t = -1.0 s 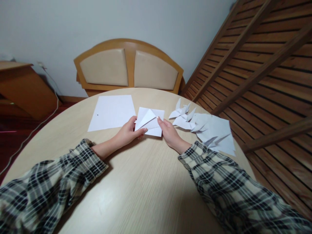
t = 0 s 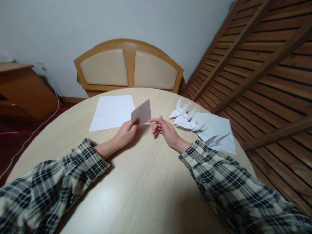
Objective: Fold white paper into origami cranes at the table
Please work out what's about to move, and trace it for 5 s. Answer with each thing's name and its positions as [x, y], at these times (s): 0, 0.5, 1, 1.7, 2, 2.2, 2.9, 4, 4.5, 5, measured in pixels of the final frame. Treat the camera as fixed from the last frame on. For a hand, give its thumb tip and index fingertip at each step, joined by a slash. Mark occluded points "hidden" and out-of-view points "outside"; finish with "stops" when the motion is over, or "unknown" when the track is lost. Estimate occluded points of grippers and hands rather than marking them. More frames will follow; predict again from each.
partly folded white origami paper: [141, 112] [145, 119] [148, 124] [146, 122] [142, 118] [142, 117] [146, 121] stops
left hand: [140, 122]/[143, 124] [145, 127]/[145, 130] [148, 130]/[147, 135] [146, 126]/[146, 125] [142, 120]/[143, 120] [141, 119]/[142, 121] [146, 128]/[144, 129] [149, 139]/[152, 135] [147, 139]/[151, 137] [153, 134]/[150, 137]
right hand: [158, 118]/[151, 123] [157, 118]/[155, 124] [156, 120]/[155, 123] [157, 120]/[155, 114] [156, 124]/[155, 112] [154, 125]/[151, 117] [154, 121]/[157, 124] [157, 118]/[161, 122] stops

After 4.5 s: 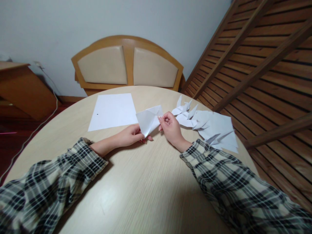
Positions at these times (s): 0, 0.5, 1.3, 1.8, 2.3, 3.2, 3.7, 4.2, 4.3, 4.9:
left hand: [147, 138]/[151, 136] [154, 133]/[150, 136] [151, 133]/[151, 133] [151, 133]/[151, 134] [151, 132]/[151, 134] [151, 133]/[152, 135] [153, 138]/[154, 139] [153, 138]/[154, 139] [153, 138]/[154, 139] [153, 142]/[155, 141]
right hand: [158, 116]/[162, 122] [157, 117]/[162, 122] [156, 117]/[161, 121] [157, 117]/[162, 122] [156, 118]/[162, 123] [146, 125]/[152, 136] [147, 126]/[155, 135] [148, 125]/[154, 134] stops

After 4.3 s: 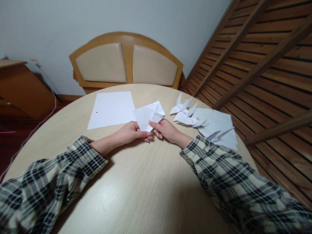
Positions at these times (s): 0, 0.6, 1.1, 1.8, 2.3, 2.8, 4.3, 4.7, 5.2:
partly folded white origami paper: [149, 116] [149, 116] [150, 115] [149, 116] [149, 116] [149, 118] [145, 122] stops
left hand: [153, 136]/[154, 136] [152, 139]/[155, 139] [152, 138]/[154, 138] [151, 134]/[151, 138] [151, 135]/[150, 140] [150, 135]/[147, 141] [153, 129]/[153, 128] [151, 127]/[151, 127] [151, 126]/[151, 126]
right hand: [147, 122]/[154, 132] [149, 122]/[155, 132] [151, 120]/[156, 132] [147, 123]/[153, 131] [146, 129]/[152, 135] [153, 117]/[157, 130] [157, 113]/[154, 132] [148, 121]/[154, 134] [147, 124]/[152, 134]

